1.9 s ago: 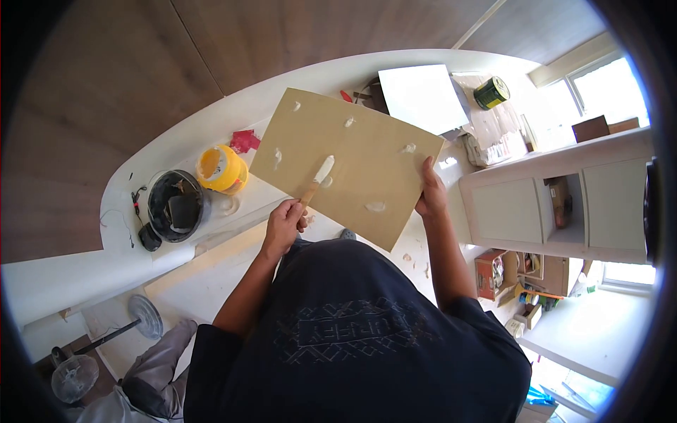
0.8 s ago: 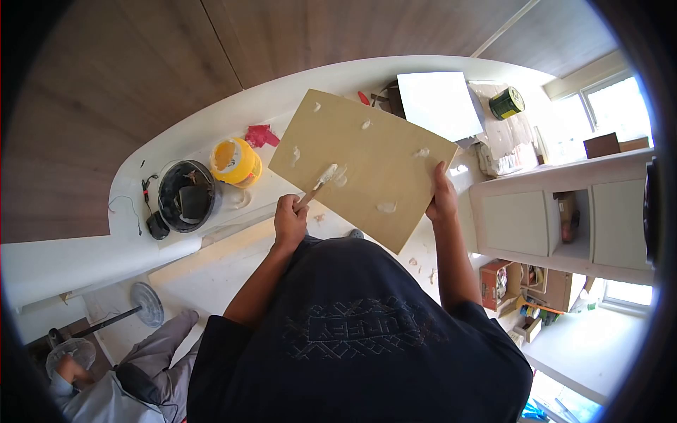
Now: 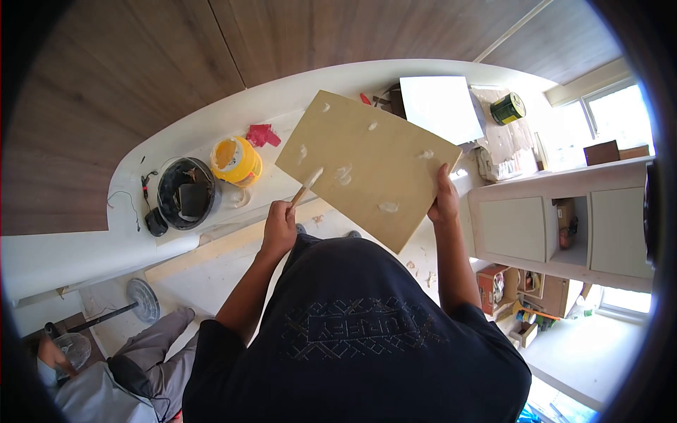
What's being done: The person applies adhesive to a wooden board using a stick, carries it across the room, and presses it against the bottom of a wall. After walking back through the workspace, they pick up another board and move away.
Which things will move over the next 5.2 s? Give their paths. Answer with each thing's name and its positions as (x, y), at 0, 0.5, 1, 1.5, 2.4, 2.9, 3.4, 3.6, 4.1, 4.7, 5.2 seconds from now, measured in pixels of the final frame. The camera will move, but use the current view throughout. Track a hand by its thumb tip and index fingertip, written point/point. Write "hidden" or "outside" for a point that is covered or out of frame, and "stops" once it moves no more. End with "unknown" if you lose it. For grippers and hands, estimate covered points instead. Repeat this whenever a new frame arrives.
wide tan plywood board: (368, 167) (367, 167) (369, 166) (359, 171) (356, 169) (365, 272) (374, 359) (381, 390) outside outside outside
wooden-handled glue brush: (305, 188) (330, 174) (285, 180) (208, 161) (226, 164) (226, 164) hidden hidden hidden hidden hidden
left hand: (293, 210)/(290, 204) (320, 200)/(317, 192) (279, 205)/(277, 198) (202, 172)/(204, 175) (252, 294)/(254, 297) (352, 318)/(360, 322) (413, 387)/(413, 383) (443, 394)/(442, 391) outside outside outside
right hand: (447, 165)/(425, 160) (447, 168)/(427, 161) (448, 169)/(428, 165) (434, 172)/(420, 168) (409, 147)/(401, 153) (397, 255)/(387, 235) (375, 351)/(365, 344) (377, 386)/(367, 381) outside outside outside

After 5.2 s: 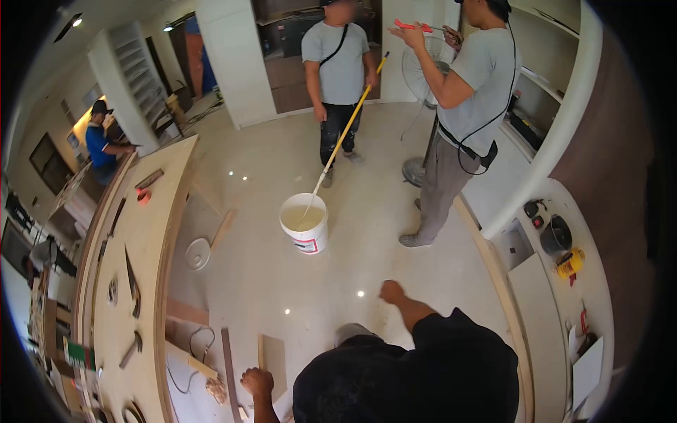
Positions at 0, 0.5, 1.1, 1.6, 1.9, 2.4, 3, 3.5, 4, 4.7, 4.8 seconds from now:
wide tan plywood board: (271, 370) (224, 314) (195, 225) (208, 149) (220, 110) (213, 110) (198, 119) (187, 114) (187, 100) (186, 92) (186, 91)
left hand: (263, 373)/(260, 374) (223, 320)/(221, 323) (194, 229)/(193, 232) (214, 146)/(213, 148) (217, 112)/(216, 115) (211, 110)/(210, 113) (194, 119)/(194, 122) (186, 113)/(185, 115) (185, 100)/(184, 102) (184, 92)/(183, 94) (184, 91)/(183, 93)
right hand: (378, 297)/(383, 294) (343, 253)/(348, 254) (263, 199)/(271, 201) (291, 186)/(295, 187) (261, 121)/(263, 122) (279, 119)/(281, 120) (226, 89)/(231, 90) (206, 90)/(207, 91) (202, 82)/(203, 83) (219, 86)/(220, 86) (219, 87)/(220, 87)

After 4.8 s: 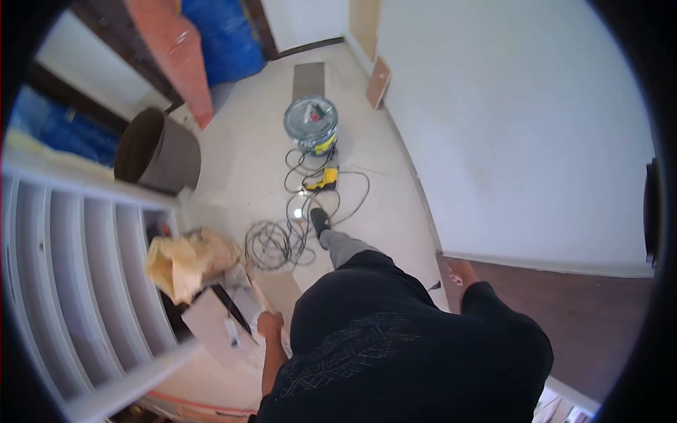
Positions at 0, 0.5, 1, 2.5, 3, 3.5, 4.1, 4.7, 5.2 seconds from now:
wide tan plywood board: (276, 298) (203, 194) (194, 91) outside (326, 24) (348, 50) (356, 55) stops
left hand: (277, 315)/(271, 318) (197, 208)/(191, 215) (187, 96)/(184, 100) outside (309, 9)/(313, 8) (339, 38)/(341, 36) (346, 42)/(348, 41) stops
right hand: (446, 267)/(450, 271) (241, 96)/(245, 100) (317, 106)/(320, 110) (320, 17)/(327, 19) (341, 39)/(347, 40) (360, 64)/(363, 64) (364, 71)/(368, 73) stops

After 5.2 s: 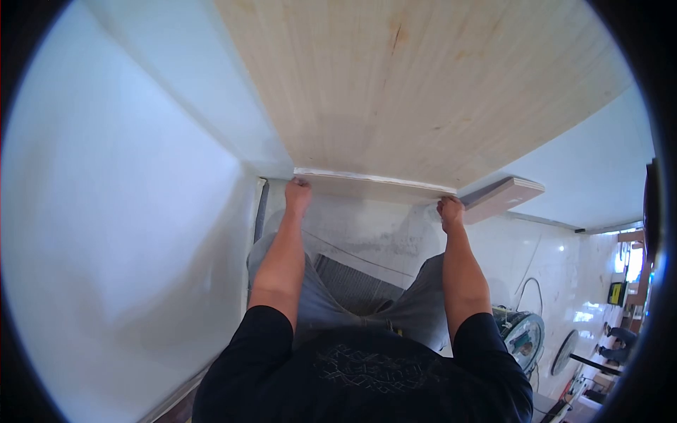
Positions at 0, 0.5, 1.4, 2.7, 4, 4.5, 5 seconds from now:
wide tan plywood board: (374, 187) (376, 187) (384, 190) (378, 191) (388, 192) (385, 194) (389, 191)
left hand: (308, 185)/(308, 182) (311, 182)/(308, 178) (315, 179)/(311, 171) (342, 191)/(342, 190) (356, 190)/(356, 184) stops
right hand: (442, 197)/(441, 194) (444, 194)/(442, 193) (447, 192)/(449, 194) (403, 218)/(407, 210) (397, 197)/(401, 191) (402, 202)/(400, 201) (528, 196)/(542, 207)

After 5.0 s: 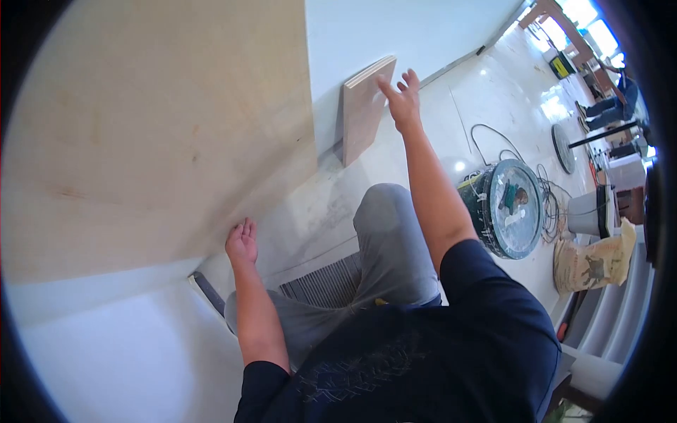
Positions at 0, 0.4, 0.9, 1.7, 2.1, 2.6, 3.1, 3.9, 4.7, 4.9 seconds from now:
wide tan plywood board: (267, 199) (269, 197) (269, 197) (269, 194) (273, 189) (274, 187) (278, 185) (261, 203) (252, 211) (255, 208)
small thick pinkish plywood block: (365, 109) (365, 110) (361, 115) (338, 117) (335, 114) (333, 113) (334, 110) stops
left hand: (239, 225)/(238, 220) (239, 225)/(238, 219) (240, 225)/(238, 219) (239, 224)/(239, 217) (239, 224)/(239, 217) (238, 226)/(241, 221) (239, 224)/(241, 221) (233, 227)/(233, 226) (230, 236)/(228, 234) (229, 238)/(228, 234)
right hand: (375, 83)/(406, 75) (367, 91)/(397, 73) (395, 73)/(385, 69) (367, 85)/(363, 89) (345, 104)/(360, 102) (332, 120)/(362, 103) (331, 125)/(358, 106) (306, 157)/(335, 127) (291, 173)/(328, 137) (288, 176)/(328, 138)

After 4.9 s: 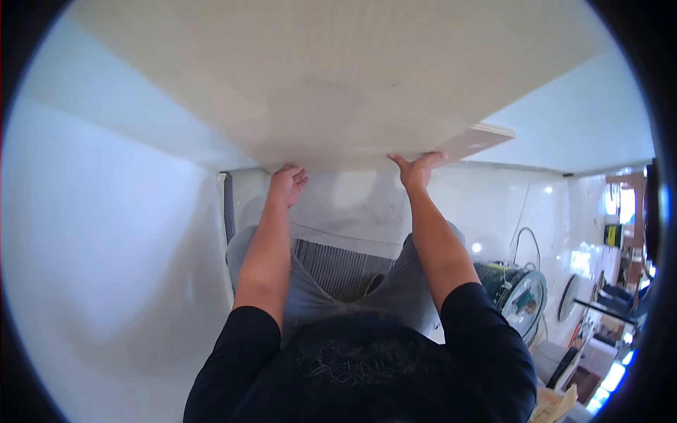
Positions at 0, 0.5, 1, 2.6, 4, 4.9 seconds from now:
wide tan plywood board: (344, 161) (364, 162) (369, 165) (328, 163) (400, 115) (400, 115)
left hand: (299, 168)/(299, 163) (304, 169)/(301, 163) (302, 165)/(303, 161) (306, 167)/(305, 159) outside (125, 421)/(128, 392)
right hand: (391, 157)/(445, 155) (395, 158)/(447, 158) (399, 159)/(445, 159) (369, 159)/(368, 159) (626, 301)/(601, 320) unknown

